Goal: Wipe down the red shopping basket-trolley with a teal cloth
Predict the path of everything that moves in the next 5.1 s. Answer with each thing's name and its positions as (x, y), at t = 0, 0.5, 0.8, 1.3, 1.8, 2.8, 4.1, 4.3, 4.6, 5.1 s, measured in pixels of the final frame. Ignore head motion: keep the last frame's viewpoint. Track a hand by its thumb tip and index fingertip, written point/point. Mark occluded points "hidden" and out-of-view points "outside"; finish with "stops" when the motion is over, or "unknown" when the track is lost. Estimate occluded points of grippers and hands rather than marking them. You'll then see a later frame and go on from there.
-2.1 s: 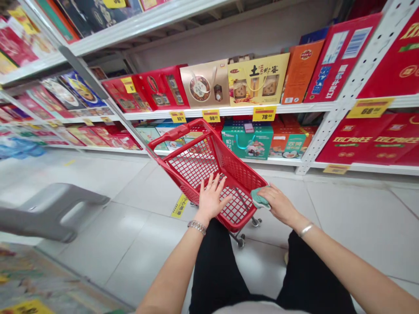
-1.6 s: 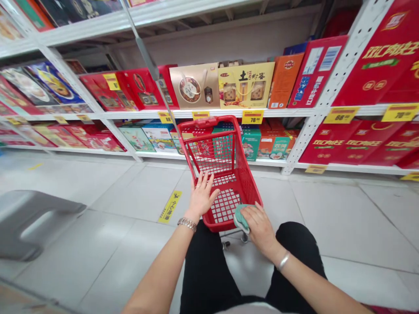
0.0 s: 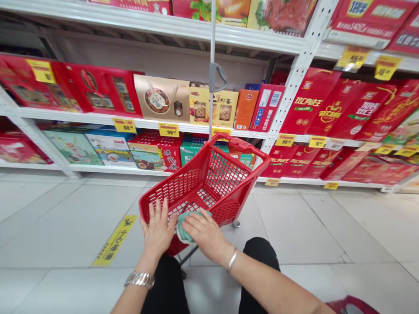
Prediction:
red shopping basket-trolley: (202, 190) (200, 194) (195, 197) (185, 195) (177, 189) (160, 189) (156, 194) (162, 194) (179, 188) (201, 187)
teal cloth: (185, 227) (247, 181) (257, 170) (242, 174) (217, 188) (203, 172) (207, 187) (193, 210) (164, 255) (201, 219)
left hand: (173, 213)/(166, 200) (168, 212)/(166, 199) (160, 209)/(160, 196) (142, 209)/(145, 196) (167, 186)/(159, 173) (167, 212)/(171, 186) (96, 202)/(98, 186) (91, 195)/(89, 178) (143, 195)/(150, 176) (137, 181)/(140, 167)
right hand: (190, 230)/(181, 226) (259, 186)/(245, 178) (266, 175)/(254, 166) (253, 180)/(239, 173) (225, 188)/(215, 182) (209, 183)/(203, 173) (206, 192)/(202, 185) (199, 217)/(188, 207) (175, 268)/(151, 261) (208, 221)/(202, 203)

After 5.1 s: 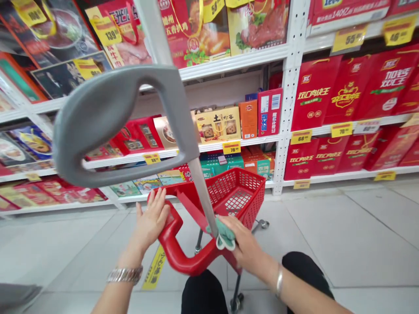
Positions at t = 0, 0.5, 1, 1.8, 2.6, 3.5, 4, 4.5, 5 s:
red shopping basket-trolley: (219, 202) (216, 212) (216, 216) (205, 213) (197, 204) (192, 215) (193, 214) (205, 211) (212, 207)
teal cloth: (223, 233) (226, 230) (274, 197) (229, 217) (238, 233) (239, 245) (246, 213) (243, 241) (225, 255)
left hand: (166, 205)/(167, 192) (157, 236)/(152, 212) (143, 224)/(144, 206) (137, 211)/(139, 197) (203, 211)/(198, 198) (190, 227)/(188, 214) (202, 219)/(196, 208) (195, 209)/(189, 198) (209, 237)/(200, 222)
right hand: (230, 235)/(220, 218) (235, 233)/(223, 222) (284, 205)/(272, 196) (238, 219)/(226, 211) (249, 237)/(236, 227) (243, 254)/(232, 252) (261, 224)/(243, 221) (253, 257)/(232, 248) (229, 271)/(209, 263)

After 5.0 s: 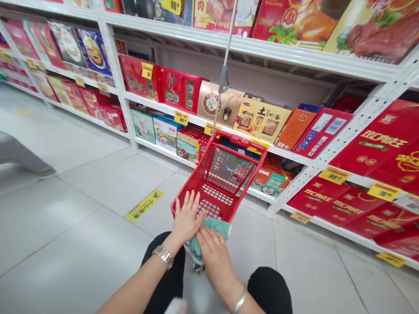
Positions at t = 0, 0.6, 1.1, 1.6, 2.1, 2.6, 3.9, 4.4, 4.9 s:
red shopping basket-trolley: (217, 188) (221, 194) (218, 194) (218, 192) (213, 191) (209, 189) (216, 188) (216, 190) (207, 184)
teal cloth: (211, 233) (254, 201) (223, 219) (270, 187) (243, 191) (222, 204) (240, 201) (291, 208) (263, 196)
left hand: (202, 211)/(200, 194) (200, 206)/(200, 192) (189, 203)/(192, 190) (185, 203)/(189, 190) (185, 204)/(187, 191) (184, 203)/(187, 190) (180, 190)/(182, 181) unknown
right hand: (208, 248)/(195, 231) (264, 213)/(249, 200) (220, 229)/(209, 219) (274, 191)/(270, 176) (240, 202)/(239, 185) (229, 205)/(218, 197) (242, 206)/(233, 197) (303, 219)/(285, 202) (276, 204)/(259, 190)

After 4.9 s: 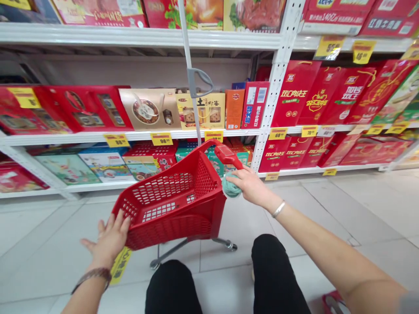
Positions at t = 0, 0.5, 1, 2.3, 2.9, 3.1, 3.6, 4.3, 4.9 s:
teal cloth: (230, 184) (209, 223) (220, 199) (204, 206) (201, 236) (216, 228) (184, 251) (207, 229) (174, 242)
left hand: (123, 218)/(121, 212) (192, 197)/(193, 180) (190, 229)/(187, 201) (106, 225)/(113, 204) (120, 216)/(127, 196) (123, 216)/(129, 196) (175, 234)/(166, 201) (157, 232)/(156, 203) (172, 254)/(148, 217)
right hand: (242, 185)/(225, 180) (215, 223)/(201, 221) (234, 198)/(214, 192) (221, 208)/(198, 200) (211, 239)/(193, 233) (225, 227)/(206, 218) (172, 285)/(169, 243) (224, 230)/(204, 220) (194, 256)/(168, 255)

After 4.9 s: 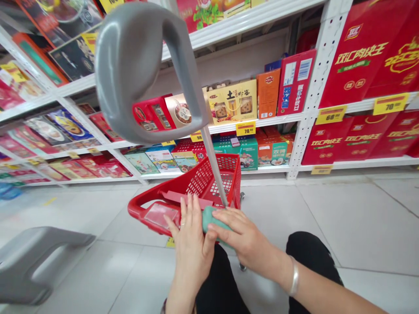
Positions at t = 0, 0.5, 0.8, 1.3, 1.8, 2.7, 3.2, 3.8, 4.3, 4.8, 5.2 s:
red shopping basket-trolley: (206, 188) (203, 194) (199, 194) (207, 188) (217, 193) (219, 192) (217, 190) (207, 190) (199, 200) (195, 202) (195, 202)
teal cloth: (213, 221) (216, 210) (221, 187) (222, 190) (207, 208) (232, 197) (231, 196) (212, 202) (238, 202) (219, 200) (223, 207)
left hand: (212, 230)/(192, 198) (197, 244)/(179, 212) (188, 232)/(180, 204) (177, 216)/(171, 194) (183, 213)/(163, 198) (211, 211)/(209, 195) (215, 193)/(205, 183) (200, 198)/(193, 192) (191, 207)/(183, 201) stops
right hand: (229, 235)/(209, 230) (233, 213)/(212, 204) (229, 191)/(214, 187) (231, 195)/(216, 189) (221, 218)/(200, 209) (243, 204)/(226, 195) (241, 204)/(225, 195) (223, 209)/(206, 200) (253, 209)/(236, 200) (232, 207)/(218, 197) (237, 213)/(219, 206)

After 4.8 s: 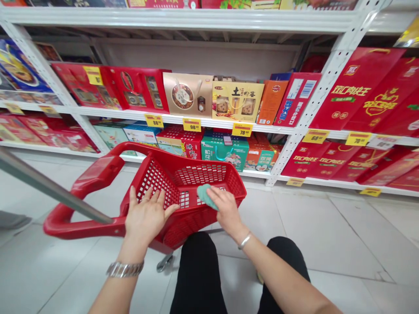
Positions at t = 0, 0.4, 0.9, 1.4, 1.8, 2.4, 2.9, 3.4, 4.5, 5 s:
red shopping basket-trolley: (180, 194) (180, 195) (182, 194) (186, 194) (190, 195) (187, 197) (188, 193) (195, 186) (220, 192) (223, 210)
teal cloth: (207, 195) (208, 204) (244, 191) (199, 208) (244, 193) (173, 216) (234, 196) (229, 208) (232, 240) (234, 263)
left hand: (176, 203)/(166, 193) (176, 202)/(164, 192) (184, 202)/(170, 190) (184, 203)/(169, 187) (182, 200)/(174, 183) (150, 197)/(161, 178) (163, 187)/(166, 176) (173, 176)/(166, 170) (218, 195)/(216, 190) (227, 211)/(214, 195)
right hand: (219, 205)/(206, 193) (222, 211)/(205, 202) (252, 199)/(240, 184) (212, 213)/(195, 206) (252, 200)/(240, 189) (187, 222)/(167, 218) (245, 201)/(230, 192) (240, 215)/(225, 203) (255, 251)/(232, 236) (249, 282)/(227, 265)

